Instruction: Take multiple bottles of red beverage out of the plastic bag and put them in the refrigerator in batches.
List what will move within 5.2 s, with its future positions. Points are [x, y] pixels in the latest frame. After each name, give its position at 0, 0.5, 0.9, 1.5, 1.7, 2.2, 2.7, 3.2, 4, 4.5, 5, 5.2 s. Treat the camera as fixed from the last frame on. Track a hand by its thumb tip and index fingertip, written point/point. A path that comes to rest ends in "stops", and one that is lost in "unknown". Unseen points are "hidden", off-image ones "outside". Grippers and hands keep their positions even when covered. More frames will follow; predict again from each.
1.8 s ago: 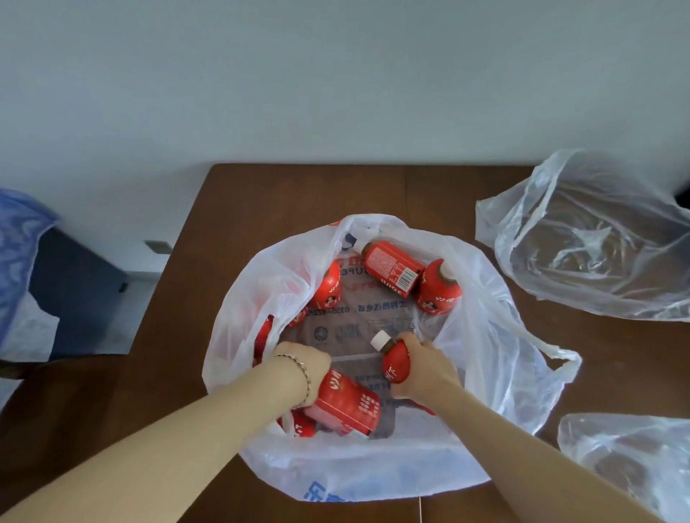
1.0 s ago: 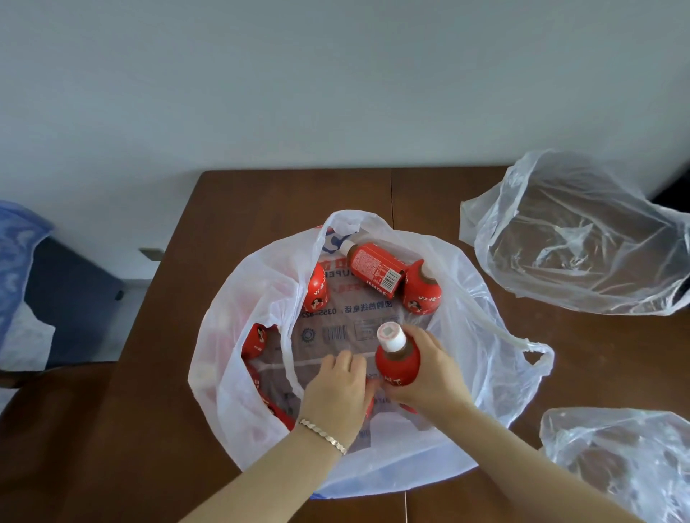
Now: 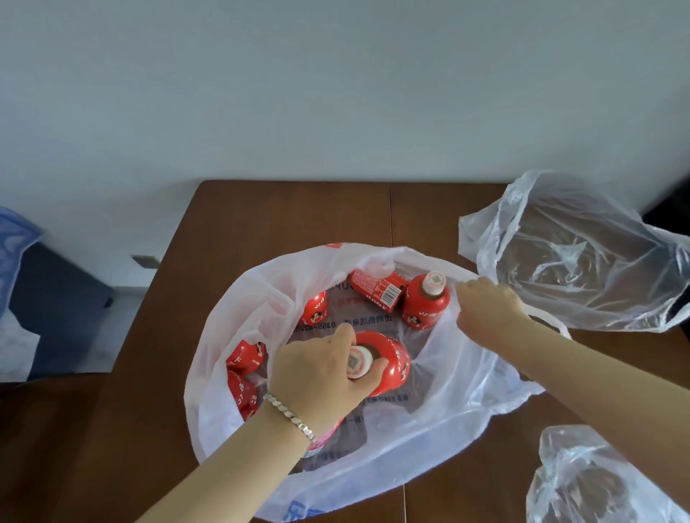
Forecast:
red juice bottle with white cap: [321, 431] [329, 439] [342, 510] hidden hidden hidden hidden hidden hidden hidden hidden hidden
red juice bottle with white cap: [381, 363] [390, 361] [458, 380] hidden hidden hidden hidden hidden hidden hidden hidden hidden
red juice bottle with white cap: [426, 300] [416, 316] [507, 364] hidden hidden hidden hidden hidden hidden hidden hidden hidden
left hand: [388, 356]/[352, 353] [401, 348]/[356, 346] [468, 330]/[407, 304] unknown
right hand: [464, 304]/[456, 286] [409, 312]/[419, 293] [489, 317]/[509, 301] unknown

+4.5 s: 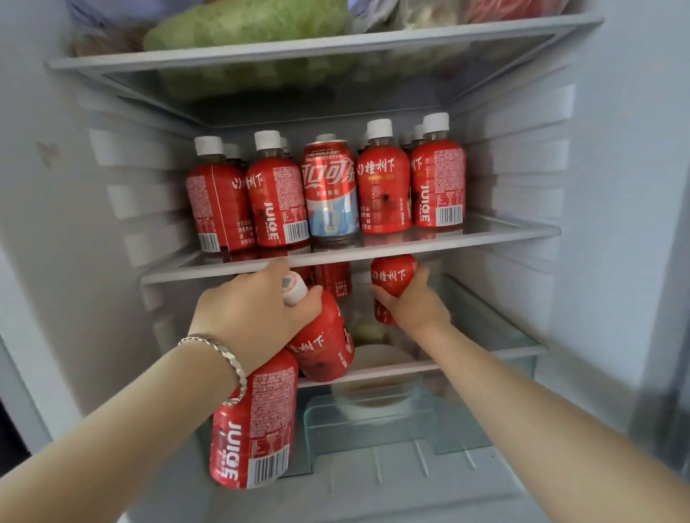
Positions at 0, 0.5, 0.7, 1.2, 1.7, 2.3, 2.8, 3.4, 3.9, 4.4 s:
red juice bottle with white cap: [256, 415] [258, 417] [259, 418] [254, 363] [262, 340] [255, 340] [257, 309] [243, 294] [233, 299] hidden
red juice bottle with white cap: [317, 332] [315, 332] [316, 332] [328, 340] [322, 325] [314, 319] [308, 306] [287, 292] [281, 295] hidden
red juice bottle with white cap: [394, 287] [369, 275] [363, 275] [368, 275] [368, 275] [368, 275] [368, 275] [368, 275] [368, 275] hidden
left hand: [325, 278]/[292, 284] [324, 276]/[291, 281] [323, 276]/[290, 281] [305, 243]/[253, 268] [292, 319]/[246, 268] [285, 322]/[242, 273] [273, 314]/[234, 276] [262, 327]/[268, 314] [205, 373]/[218, 373] unknown
right hand: [368, 287]/[412, 270] [347, 297]/[359, 296] [343, 288]/[331, 274] [307, 349]/[321, 290] [295, 328]/[320, 274] [284, 320]/[319, 266] [284, 307]/[328, 262] [284, 315]/[311, 299] [249, 387]/[255, 398] unknown

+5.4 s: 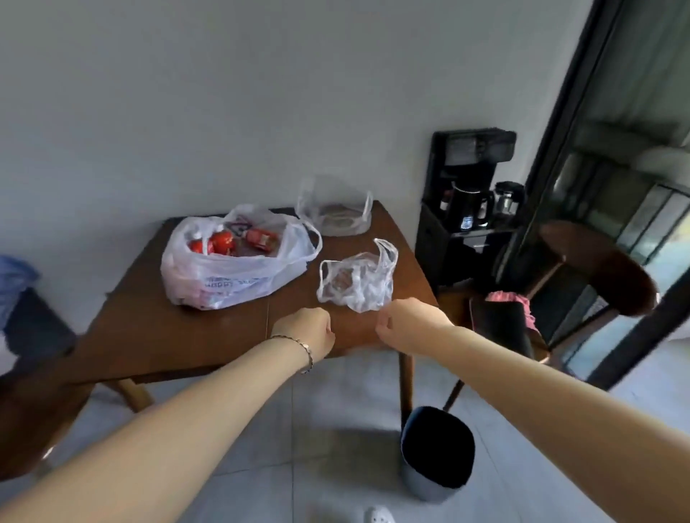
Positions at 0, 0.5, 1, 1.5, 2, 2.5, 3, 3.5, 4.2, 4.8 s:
red juice bottle with white cap: [259, 238] [259, 238] [259, 238] [255, 239] [262, 267] [261, 260] hidden hidden hidden [255, 257]
red juice bottle with white cap: [222, 242] [222, 242] [222, 242] [223, 240] [231, 246] [232, 255] [234, 256] [228, 257] [227, 258] [240, 240]
red juice bottle with white cap: hidden [208, 252] [208, 252] [208, 252] [208, 252] [208, 252] [208, 252] [208, 252] [215, 255] [215, 238]
white printed plastic shopping bag: [235, 259] [235, 259] [235, 259] [235, 259] [235, 259] [235, 259] [235, 259] [229, 231] stops
left hand: [326, 325]/[331, 333] [271, 232]/[274, 239] [232, 236]/[233, 240] [220, 227]/[216, 230] [230, 237]/[228, 234] [232, 245]/[228, 245] [226, 243]/[230, 249] [189, 219]/[187, 215] [210, 247]/[215, 242] [216, 228]/[216, 227]
right hand: [379, 321]/[379, 327] [310, 230]/[309, 239] [265, 230]/[268, 237] [255, 238]/[253, 230] [258, 264]/[257, 253] [245, 252]/[255, 249] [220, 244]/[233, 245] [220, 244]/[226, 241] [216, 248]/[228, 243] [234, 227]/[248, 227]

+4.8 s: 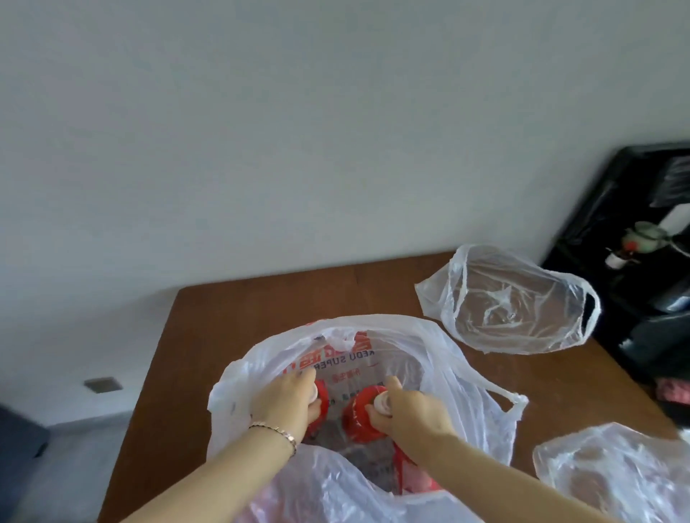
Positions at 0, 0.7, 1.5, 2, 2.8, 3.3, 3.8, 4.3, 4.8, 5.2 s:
red juice bottle with white cap: [313, 404] outside hidden hidden hidden hidden hidden hidden hidden hidden
left hand: [318, 392]/[314, 386] outside unknown

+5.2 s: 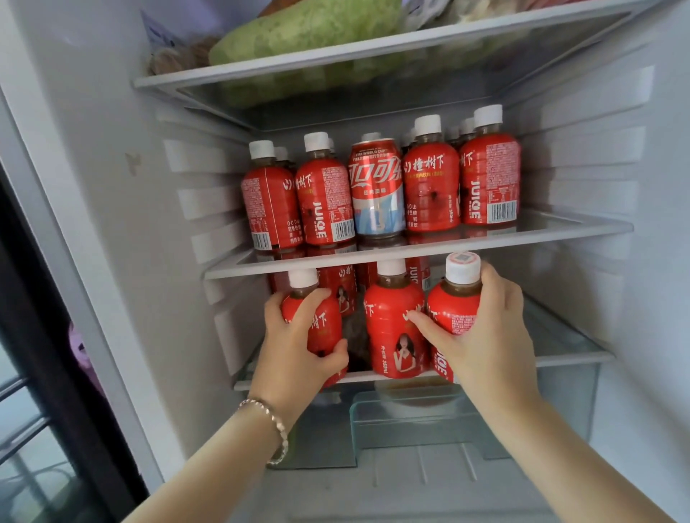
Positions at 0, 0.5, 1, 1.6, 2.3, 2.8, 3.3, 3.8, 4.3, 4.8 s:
red juice bottle with white cap: [457, 320] [459, 320] [433, 292] [417, 273] [417, 282] [417, 282] hidden hidden hidden hidden
red juice bottle with white cap: [396, 321] [396, 317] [389, 290] [375, 285] [375, 285] [375, 285] hidden hidden hidden hidden
red juice bottle with white cap: [313, 326] [324, 307] [324, 307] [325, 305] [278, 297] [275, 316] hidden hidden hidden hidden
left hand: [349, 342]/[336, 292] [426, 349]/[364, 280] [386, 325]/[372, 296] [347, 328]/[346, 295] [316, 336]/[308, 287] [246, 409]/[245, 418] unknown
right hand: [407, 315]/[468, 261] [418, 307]/[463, 268] [385, 286]/[451, 247] [376, 293]/[415, 247] [358, 333]/[366, 338] [301, 403]/[307, 413] unknown

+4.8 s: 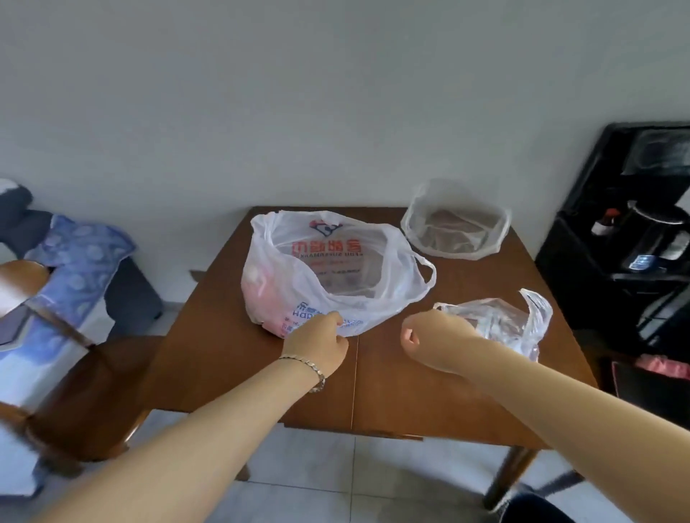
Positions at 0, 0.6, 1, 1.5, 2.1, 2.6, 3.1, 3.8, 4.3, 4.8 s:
red juice bottle with white cap: hidden hidden [280, 282] [285, 303] [312, 292] [312, 300] [312, 296] [313, 301] stops
red juice bottle with white cap: hidden hidden [260, 261] [260, 261] [260, 261] [260, 261] [260, 261] [262, 276] [276, 283] [277, 284]
white printed plastic shopping bag: [332, 272] [332, 280] [329, 275] [319, 294] [319, 277] [315, 275] [312, 264] [310, 272] stops
left hand: [338, 328]/[341, 313] [289, 257]/[251, 261] [261, 280]/[253, 274] [225, 286]/[225, 291] [248, 267]/[272, 258] [235, 263]/[246, 258] [245, 265]/[237, 266] [265, 282]/[273, 268] [276, 275]/[270, 278] [277, 284]/[266, 281]
right hand: [407, 327]/[409, 337] [290, 289]/[312, 265] [261, 290]/[264, 297] [276, 318]/[300, 302] [303, 290]/[316, 286] [313, 285]/[317, 288] [314, 287]/[316, 285] [313, 297]/[317, 293] [314, 301]/[317, 295] [316, 306]/[316, 298]

